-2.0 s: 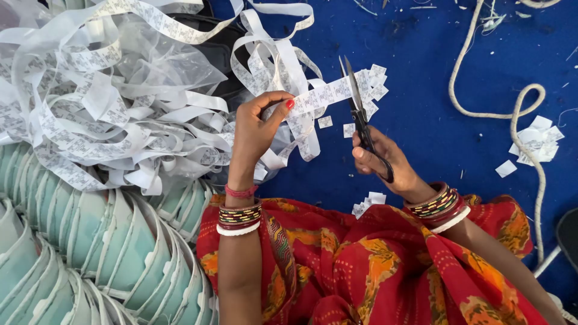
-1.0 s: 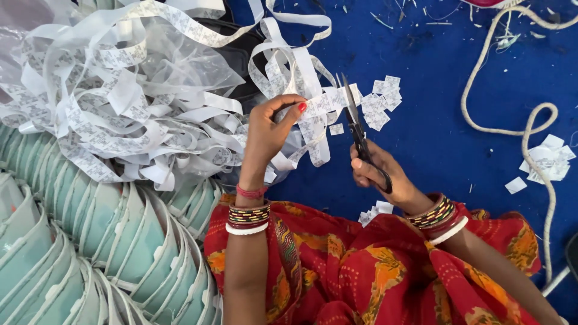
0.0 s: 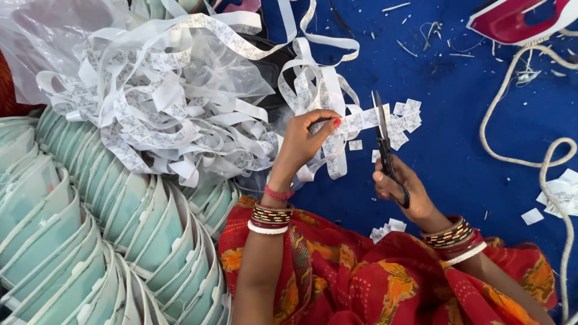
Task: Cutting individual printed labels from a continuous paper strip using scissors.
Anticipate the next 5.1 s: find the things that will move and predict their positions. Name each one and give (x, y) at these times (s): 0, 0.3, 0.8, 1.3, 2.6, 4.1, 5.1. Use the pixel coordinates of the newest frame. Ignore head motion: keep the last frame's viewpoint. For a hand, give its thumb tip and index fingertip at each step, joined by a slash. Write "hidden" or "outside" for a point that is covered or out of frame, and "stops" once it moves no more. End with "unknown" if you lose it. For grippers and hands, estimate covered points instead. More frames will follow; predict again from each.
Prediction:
black-handled scissors: (384, 145) (384, 147) (411, 143) (445, 109) (401, 155) (395, 168) (391, 152)
white printed label strip: (355, 122) (353, 123) (363, 150) (361, 150) (352, 116) (348, 117) (356, 128)
left hand: (336, 123)/(338, 118) (336, 125)/(337, 118) (354, 149)/(356, 143) (341, 152)/(343, 143) (323, 123)/(327, 116) (323, 124)/(326, 118) (334, 131)/(338, 125)
right hand: (375, 174)/(376, 170) (374, 176)/(378, 172) (393, 169)/(394, 164) (419, 146)/(432, 134) (394, 183)/(390, 179) (384, 194)/(388, 191) (380, 181)/(385, 178)

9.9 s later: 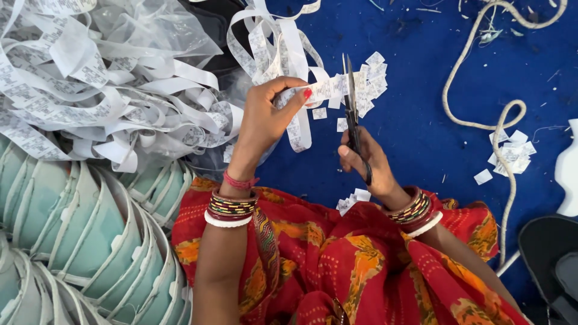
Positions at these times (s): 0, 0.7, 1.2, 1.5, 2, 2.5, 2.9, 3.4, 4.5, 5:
black-handled scissors: (352, 117) (354, 118) (344, 136) (346, 121) (347, 121) (389, 97) (371, 139) (354, 116) (347, 132) (345, 122)
white printed label strip: (323, 89) (322, 90) (322, 89) (324, 97) (325, 96) (349, 131) (312, 76) (322, 94) (323, 95) (326, 97)
left hand: (306, 93)/(307, 88) (307, 92)/(308, 88) (310, 90)/(310, 85) (317, 98)/(317, 93) (317, 98)/(317, 92) (338, 135)/(340, 125) (288, 84)/(288, 78) (306, 97)/(306, 93) (311, 96)/(309, 93) (315, 98)/(314, 94)
right hand: (340, 148)/(343, 143) (340, 152)/(347, 147) (335, 164)/(338, 158) (336, 151)/(339, 147) (335, 151)/(340, 147) (359, 131)/(370, 118) (358, 168)/(358, 158) (343, 149)/(345, 143) (338, 165)/(341, 158) (336, 156)/(340, 151)

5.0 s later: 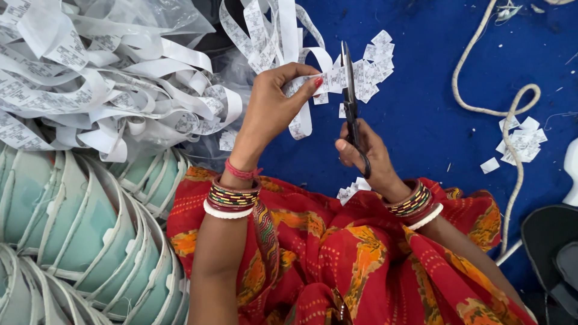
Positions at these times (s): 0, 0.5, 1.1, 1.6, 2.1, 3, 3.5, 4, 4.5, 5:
black-handled scissors: (350, 107) (375, 94) (449, 65) (370, 120) (372, 100) (353, 102) (354, 102) (357, 100) (351, 126) (350, 108)
white printed label strip: (331, 79) (334, 83) (353, 102) (329, 64) (329, 76) (325, 77) (325, 78) (326, 77) (324, 76) (330, 81)
left hand: (319, 80)/(317, 76) (328, 83)/(326, 77) (326, 100)/(322, 95) (296, 72)/(297, 68) (304, 79)/(303, 78) (306, 79)/(303, 77) (306, 79)/(305, 77) (308, 78)/(306, 79) (309, 74)/(307, 74) (318, 80)/(315, 78)
right hand: (339, 143)/(343, 138) (357, 134)/(367, 127) (404, 102)/(421, 85) (360, 156)/(360, 149) (359, 137)/(362, 131) (341, 138)/(345, 133) (343, 139)/(346, 133) (345, 138)/(350, 133) (344, 160)/(349, 153) (341, 144)/(346, 139)

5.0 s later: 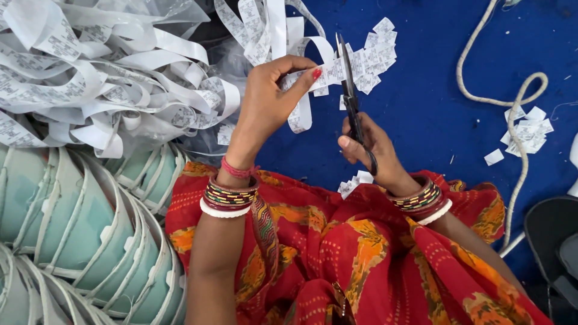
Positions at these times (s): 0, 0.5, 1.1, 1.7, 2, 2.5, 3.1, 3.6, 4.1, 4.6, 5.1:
black-handled scissors: (350, 101) (369, 99) (383, 125) (369, 91) (370, 90) (370, 87) (355, 114) (355, 96) (365, 113) (350, 104) (393, 84)
white printed label strip: (330, 73) (336, 89) (315, 45) (326, 67) (326, 67) (326, 66) (317, 65) (323, 71) (319, 67) (329, 73) (355, 112)
left hand: (317, 72)/(314, 71) (324, 87)/(327, 79) (280, 58)/(279, 49) (297, 72)/(298, 68) (297, 72)/(298, 66) (299, 71)/(299, 65) (295, 68)/(297, 64) (303, 73)/(303, 68) (300, 68)/(301, 64) (314, 73)/(314, 68) (347, 112)/(346, 103)
right hand: (341, 138)/(347, 133) (348, 138)/(355, 129) (371, 156)/(371, 145) (356, 130)/(360, 123) (357, 128)/(361, 121) (357, 127)/(363, 120) (345, 148)/(350, 140) (343, 131)/(349, 127) (351, 145)/(357, 137) (339, 139)/(344, 134) (358, 123)/(374, 105)

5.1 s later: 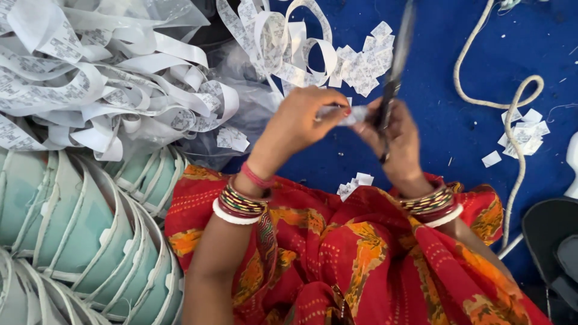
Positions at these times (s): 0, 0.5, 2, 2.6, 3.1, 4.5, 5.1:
black-handled scissors: (392, 87) (397, 112) (354, 102) (356, 100) (345, 106) (400, 106) (354, 119)
white printed label strip: (354, 115) (324, 56) (318, 70) (322, 69) (325, 69) (306, 49) (305, 47)
left hand: (347, 115)/(345, 106) (290, 66)/(289, 57) (302, 70)/(302, 67) (305, 70)/(304, 65) (310, 70)/(310, 66) (286, 63)/(287, 55) (279, 60)/(283, 41)
right hand: (358, 126)/(373, 107) (375, 146)/(380, 134) (342, 140)/(347, 133) (342, 140)/(350, 133) (334, 144)/(340, 138) (377, 140)/(380, 128) (353, 152)/(348, 141)

